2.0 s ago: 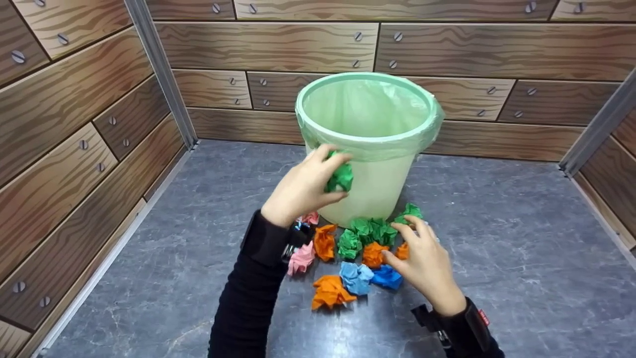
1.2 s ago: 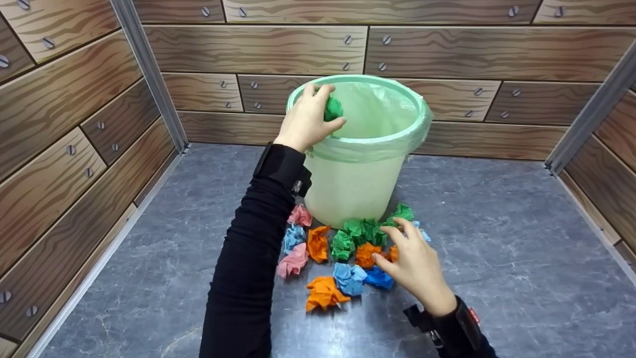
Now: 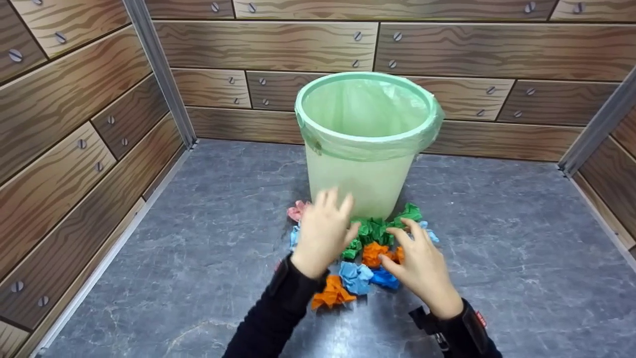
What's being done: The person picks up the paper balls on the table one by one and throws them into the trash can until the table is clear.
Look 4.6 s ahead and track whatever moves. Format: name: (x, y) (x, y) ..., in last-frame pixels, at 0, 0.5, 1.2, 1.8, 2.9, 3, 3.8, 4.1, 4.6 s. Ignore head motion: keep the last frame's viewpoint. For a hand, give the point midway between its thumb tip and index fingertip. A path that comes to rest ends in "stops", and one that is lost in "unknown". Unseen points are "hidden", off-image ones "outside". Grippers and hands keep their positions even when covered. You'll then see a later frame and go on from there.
orange crumpled paper ball: (375, 255) (375, 255) (375, 255) (375, 255) (373, 254) (372, 254) (383, 244) (395, 243) (396, 235)
left hand: (362, 211) (356, 235) (358, 240) (353, 239) (349, 239) stops
right hand: (392, 246) (388, 247) (392, 246) (390, 253) (375, 255) (375, 256) (386, 246) (396, 244) (398, 235)

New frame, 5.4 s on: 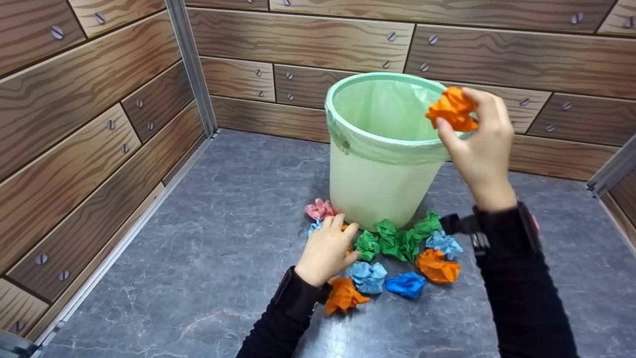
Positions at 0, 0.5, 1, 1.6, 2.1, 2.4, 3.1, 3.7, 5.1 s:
left hand: (365, 243) (365, 245) (365, 244) (368, 246) (367, 245) (367, 246) (363, 243) (362, 242) (338, 259)
right hand: (458, 113) (441, 118) (446, 129) (430, 200) (416, 238) (411, 243) (421, 246) (421, 247) (417, 250)

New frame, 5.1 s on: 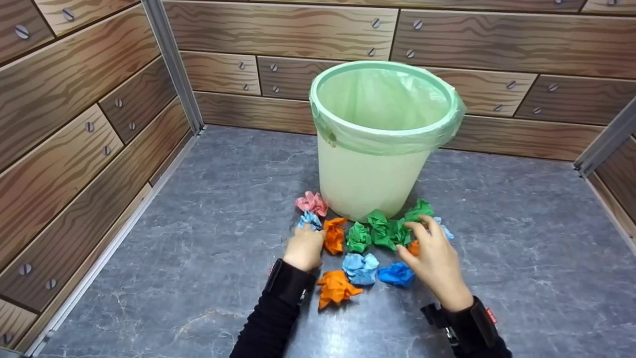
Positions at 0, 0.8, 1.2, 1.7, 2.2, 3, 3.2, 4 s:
light pink crumpled paper ball: hidden (317, 228) (326, 215) (330, 212) (341, 207) (362, 99) (367, 92) hidden
left hand: (330, 252) (330, 250) (340, 235) (348, 229) (359, 215) (383, 110) (389, 102) (388, 123)

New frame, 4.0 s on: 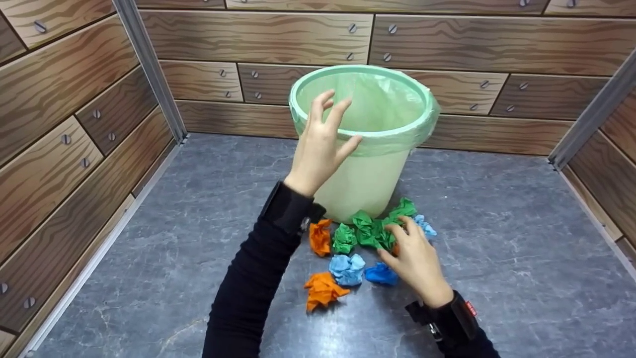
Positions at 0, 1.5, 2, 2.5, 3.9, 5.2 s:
dark blue crumpled paper ball: (381, 274) (381, 274) (381, 274) (375, 274) (395, 258) (391, 106)
left hand: (364, 126) (338, 221) (335, 222) (335, 223) (337, 226) (339, 229)
right hand: (390, 241) (388, 246) (381, 267) (380, 275) (397, 257) (394, 96)

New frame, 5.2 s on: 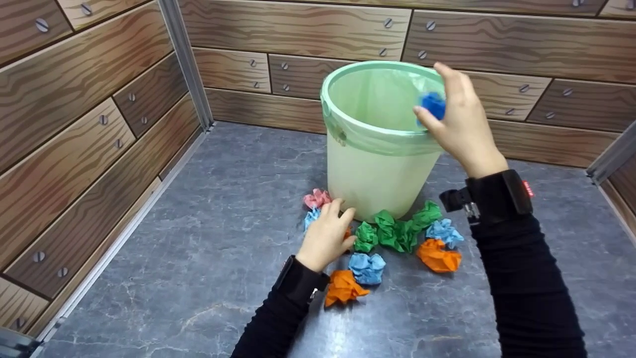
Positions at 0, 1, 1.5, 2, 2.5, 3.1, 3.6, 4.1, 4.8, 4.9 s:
orange crumpled paper ball: (344, 287) (344, 287) (344, 287) (344, 287) (344, 287) (352, 286) (350, 278) (346, 252) (355, 232) (359, 224)
left hand: (362, 227) (362, 227) (364, 229) (365, 232) (360, 255) (356, 285) (355, 280) (353, 257) (365, 232) (368, 224)
right hand: (433, 95) (443, 162) (420, 224) (417, 236) (417, 238) (416, 239) stops

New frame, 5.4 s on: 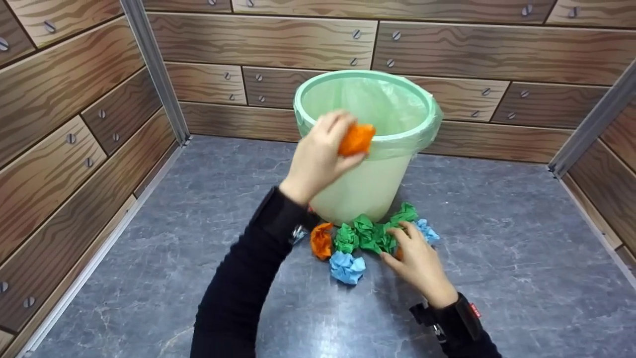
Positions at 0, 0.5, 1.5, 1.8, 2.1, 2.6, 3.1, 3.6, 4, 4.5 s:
orange crumpled paper ball: (355, 140) (367, 104) hidden hidden hidden hidden hidden hidden hidden hidden
orange crumpled paper ball: (399, 254) (399, 254) (399, 254) (399, 254) (399, 254) (399, 254) (411, 253) (405, 252) (402, 250) (411, 244)
left hand: (369, 143) (380, 106) (378, 169) (371, 215) (362, 236) (355, 245) stops
right hand: (392, 244) (391, 246) (392, 247) (391, 246) (390, 248) (393, 246) (413, 242) (411, 256) (410, 255) (417, 248)

